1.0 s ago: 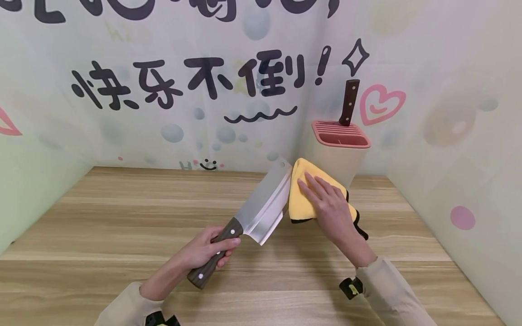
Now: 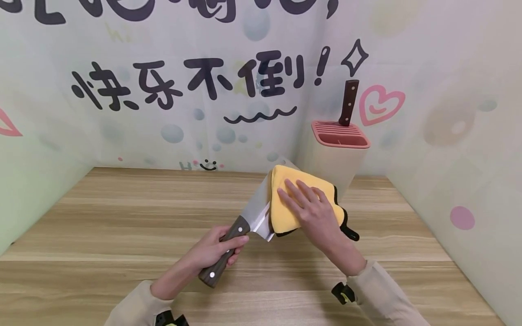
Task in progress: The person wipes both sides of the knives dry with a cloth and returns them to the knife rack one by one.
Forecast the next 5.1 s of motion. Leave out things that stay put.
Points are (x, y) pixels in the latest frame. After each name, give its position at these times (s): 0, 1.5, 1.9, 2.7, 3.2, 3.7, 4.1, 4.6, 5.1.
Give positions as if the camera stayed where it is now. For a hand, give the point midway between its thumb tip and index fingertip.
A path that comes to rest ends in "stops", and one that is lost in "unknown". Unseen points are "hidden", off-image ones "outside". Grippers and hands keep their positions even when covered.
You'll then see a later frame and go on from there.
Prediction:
cleaver with dark wooden handle: (258, 210) (265, 176) (261, 178) (251, 181) (252, 180) (255, 181) (259, 180) (263, 176) (264, 170)
yellow cloth with black trim: (303, 200) (270, 215) (265, 221) (258, 242) (258, 247) (262, 246) (271, 230) (274, 218) (277, 211)
left hand: (244, 242) (242, 215) (239, 210) (235, 202) (238, 200) (238, 201) (239, 204) (242, 207) (242, 208)
right hand: (287, 196) (253, 214) (247, 220) (240, 247) (237, 262) (242, 258) (253, 234) (256, 217) (258, 209)

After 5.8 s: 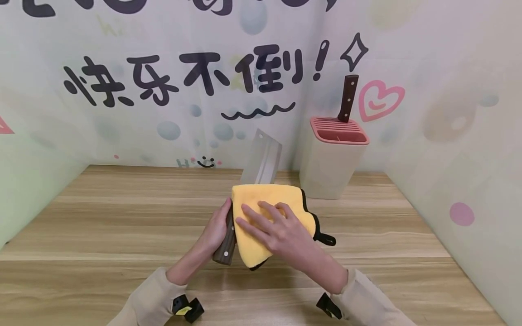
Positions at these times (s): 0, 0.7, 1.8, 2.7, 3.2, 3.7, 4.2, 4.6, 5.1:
cleaver with dark wooden handle: (258, 176) (251, 179) (252, 180) (236, 181) (243, 182) (245, 179) (243, 178) (240, 178) (239, 180)
yellow cloth with black trim: (270, 220) (263, 245) (257, 248) (272, 236) (274, 232) (278, 227) (271, 225) (267, 226) (266, 233)
left hand: (237, 205) (234, 202) (244, 207) (243, 221) (244, 225) (246, 205) (245, 198) (241, 199) (238, 200)
right hand: (249, 221) (244, 252) (238, 265) (255, 238) (259, 231) (259, 225) (250, 220) (246, 222) (243, 232)

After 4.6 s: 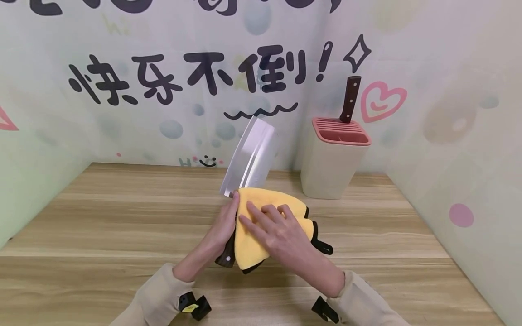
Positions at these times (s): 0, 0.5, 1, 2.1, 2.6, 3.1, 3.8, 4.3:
yellow cloth with black trim: (270, 225) (269, 231) (269, 245) (268, 254) (272, 243) (275, 228) (280, 220) (275, 235)
right hand: (248, 221) (246, 231) (246, 249) (246, 264) (249, 246) (253, 230) (259, 218) (252, 234)

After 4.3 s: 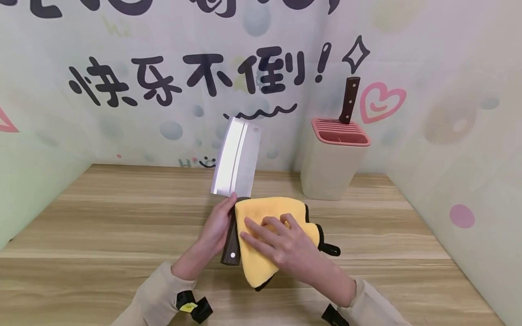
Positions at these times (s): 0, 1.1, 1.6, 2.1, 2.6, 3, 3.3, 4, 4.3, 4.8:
yellow cloth with black trim: (274, 235) (264, 259) (268, 249) (271, 235) (275, 226) (278, 221) (276, 225) (266, 255) (264, 259) (268, 252)
right hand: (251, 235) (243, 267) (247, 254) (250, 237) (253, 225) (257, 219) (255, 224) (246, 257) (246, 265) (249, 258)

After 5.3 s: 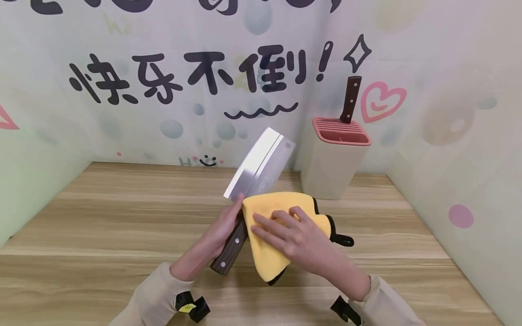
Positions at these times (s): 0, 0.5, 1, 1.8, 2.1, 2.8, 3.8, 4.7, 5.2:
cleaver with dark wooden handle: (249, 187) (248, 195) (249, 201) (249, 209) (249, 209) (251, 209) (246, 208) (256, 215) (255, 214)
yellow cloth with black trim: (282, 230) (290, 215) (300, 205) (320, 191) (322, 190) (308, 201) (286, 211) (315, 187) (305, 191)
left hand: (251, 203) (257, 225) (255, 230) (250, 238) (250, 238) (253, 237) (256, 239) (256, 246) (256, 245)
right hand: (263, 229) (270, 216) (281, 204) (302, 190) (305, 189) (288, 201) (269, 214) (296, 186) (286, 191)

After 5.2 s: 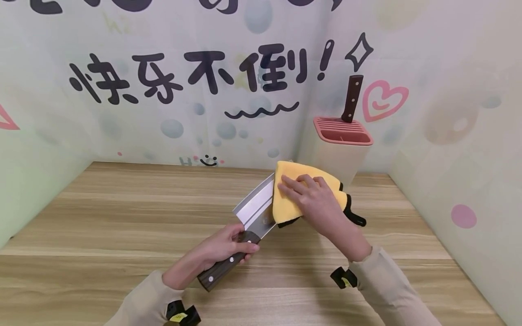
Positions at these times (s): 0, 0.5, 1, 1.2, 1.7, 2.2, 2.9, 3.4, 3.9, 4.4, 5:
cleaver with dark wooden handle: (256, 215) (248, 213) (242, 212) (246, 213) (256, 216) (249, 211) (244, 204) (246, 201) (249, 202) (251, 205) (256, 201)
yellow cloth with black trim: (306, 191) (286, 206) (278, 211) (283, 205) (306, 189) (320, 189) (310, 226) (307, 235) (307, 238) stops
left hand: (257, 245) (261, 245) (260, 244) (261, 247) (257, 247) (250, 242) (249, 231) (253, 224) (257, 223) (261, 227) (269, 223)
right hand: (287, 192) (267, 205) (259, 212) (266, 207) (287, 189) (306, 188) (298, 224) (288, 241) (282, 220) (260, 209) (260, 205)

